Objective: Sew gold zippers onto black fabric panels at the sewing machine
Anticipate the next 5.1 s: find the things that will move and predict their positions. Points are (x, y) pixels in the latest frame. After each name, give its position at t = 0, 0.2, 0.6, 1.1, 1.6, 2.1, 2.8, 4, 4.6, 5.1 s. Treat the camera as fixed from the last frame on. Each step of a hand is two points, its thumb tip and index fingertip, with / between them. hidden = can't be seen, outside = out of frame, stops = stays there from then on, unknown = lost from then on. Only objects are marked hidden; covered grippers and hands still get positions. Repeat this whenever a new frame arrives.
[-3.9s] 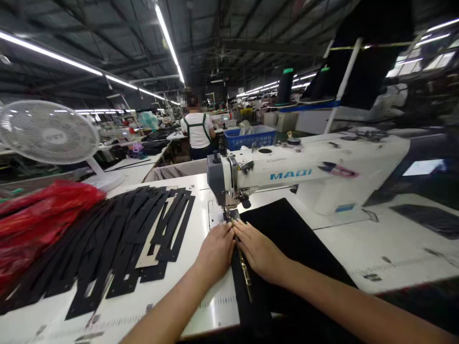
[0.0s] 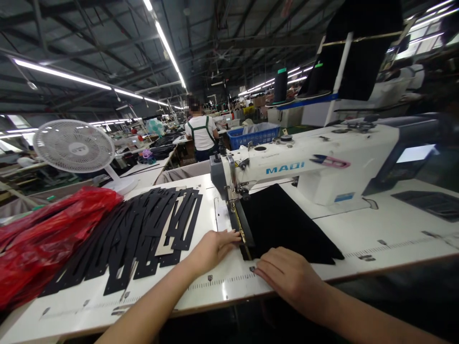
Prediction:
black fabric panel with gold zipper: (278, 225) (281, 227) (279, 227) (280, 226) (279, 221) (272, 212) (272, 205) (267, 209) (268, 201) (267, 200)
left hand: (235, 244)/(245, 244) (229, 230)/(235, 234) (235, 254)/(245, 247) (234, 249)/(245, 242) (237, 240)/(243, 237) (234, 225)/(240, 224) (229, 224)/(227, 233) (233, 232)/(240, 230) (233, 220)/(238, 220) (230, 222)/(235, 220)
right hand: (260, 268)/(258, 273) (253, 262)/(244, 255) (254, 263)/(245, 260) (255, 262)/(243, 258) (255, 253)/(244, 253) (244, 236)/(240, 240) (241, 213)/(238, 217) (251, 235)/(239, 230) (242, 219)/(235, 219) (252, 215)/(243, 210)

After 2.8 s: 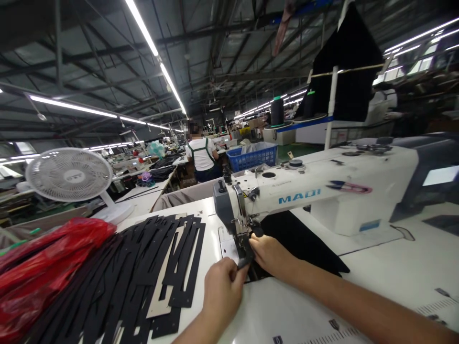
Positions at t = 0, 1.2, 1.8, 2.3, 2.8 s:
black fabric panel with gold zipper: (290, 241) (286, 246) (285, 235) (284, 233) (283, 230)
left hand: (240, 266)/(239, 281) (246, 279)/(255, 276) (245, 261)/(251, 260) (241, 263)/(247, 259) (241, 253)/(245, 254)
right hand: (253, 250)/(251, 255) (270, 284)/(254, 276) (256, 260)/(248, 259) (267, 253)/(255, 246) (255, 250)/(247, 251)

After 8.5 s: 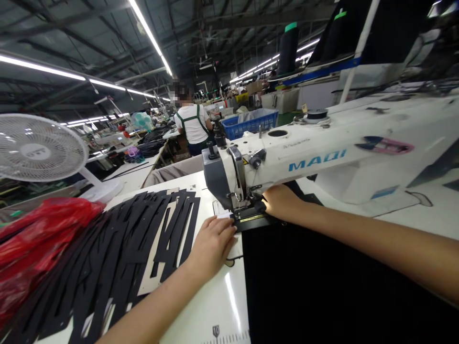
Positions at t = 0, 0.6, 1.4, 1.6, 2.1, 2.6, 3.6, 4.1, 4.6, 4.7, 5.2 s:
black fabric panel with gold zipper: (316, 277) (310, 279) (299, 274) (299, 272) (295, 257) (282, 280) (329, 294) (322, 292) (298, 272) (300, 273) (312, 277)
left hand: (233, 237)/(237, 233) (236, 230)/(241, 229) (240, 226)/(238, 228) (240, 225)/(237, 228) (232, 224)/(236, 227) (250, 245)/(262, 248) (261, 232)/(245, 238) (247, 323)/(271, 314) (237, 257)/(253, 235) stops
right hand: (257, 207)/(260, 209) (248, 239)/(246, 236) (248, 223)/(243, 223) (248, 222)/(242, 222) (253, 217)/(248, 207) (314, 332)/(293, 334) outside/(243, 329) unknown

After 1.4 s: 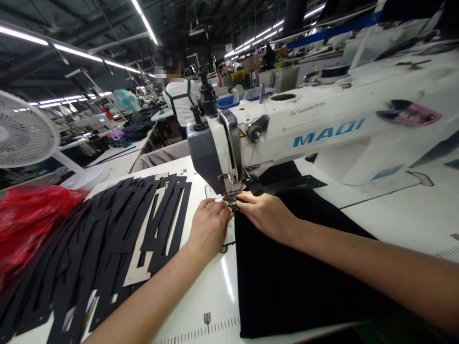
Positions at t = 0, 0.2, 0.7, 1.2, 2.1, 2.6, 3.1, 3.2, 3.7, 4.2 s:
black fabric panel with gold zipper: (294, 258) (294, 256) (290, 242) (278, 268) (331, 283) (324, 282) (293, 256) (295, 257) (307, 260) (303, 252)
left hand: (233, 211)/(231, 214) (232, 210)/(230, 214) (224, 210)/(229, 213) (243, 233)/(257, 234) (258, 221)/(238, 227) (239, 319)/(266, 307) (229, 244)/(247, 221) (231, 245)/(248, 220) (233, 244)/(248, 223) (234, 244)/(243, 227)
right hand: (242, 208)/(237, 209) (241, 207)/(235, 208) (246, 201)/(242, 191) (314, 326)/(288, 323) outside/(235, 321) unknown

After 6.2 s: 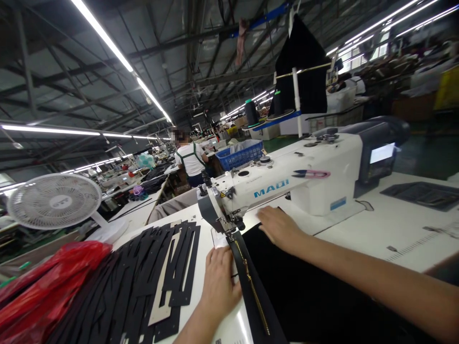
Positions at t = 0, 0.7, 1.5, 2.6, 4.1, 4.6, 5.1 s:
black fabric panel with gold zipper: (294, 279) (284, 278) (282, 264) (276, 250) (274, 240) (274, 227) (266, 235)
left hand: (239, 273)/(239, 253) (241, 279)/(245, 254) (236, 286)/(246, 267) (236, 274)/(246, 262) (237, 276)/(243, 257) (230, 264)/(235, 258) (237, 271)/(246, 273)
right hand: (264, 227)/(258, 224) (249, 257)/(237, 250) (249, 264)/(251, 266) (258, 285)/(247, 286) (253, 266)/(239, 264) (263, 243)/(253, 239) (288, 222)/(290, 224)

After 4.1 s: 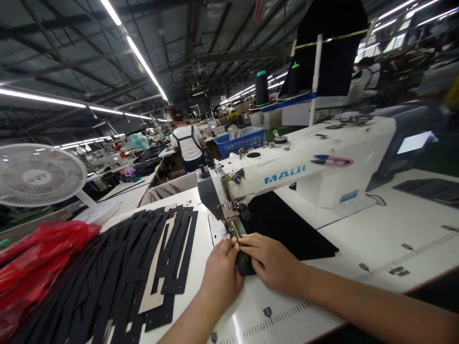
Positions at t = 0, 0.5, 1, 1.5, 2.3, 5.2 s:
black fabric panel with gold zipper: (280, 231) (279, 217) (270, 225) (277, 224) (268, 215) (289, 249)
left hand: (235, 266)/(243, 247) (228, 253)/(234, 247) (236, 261)/(246, 263) (231, 259)/(243, 254) (231, 242)/(234, 241) (246, 335)/(260, 279)
right hand: (255, 258)/(239, 254) (267, 233)/(256, 228) (294, 213)/(294, 215) (254, 262)/(239, 253) (246, 238)/(236, 236) unknown

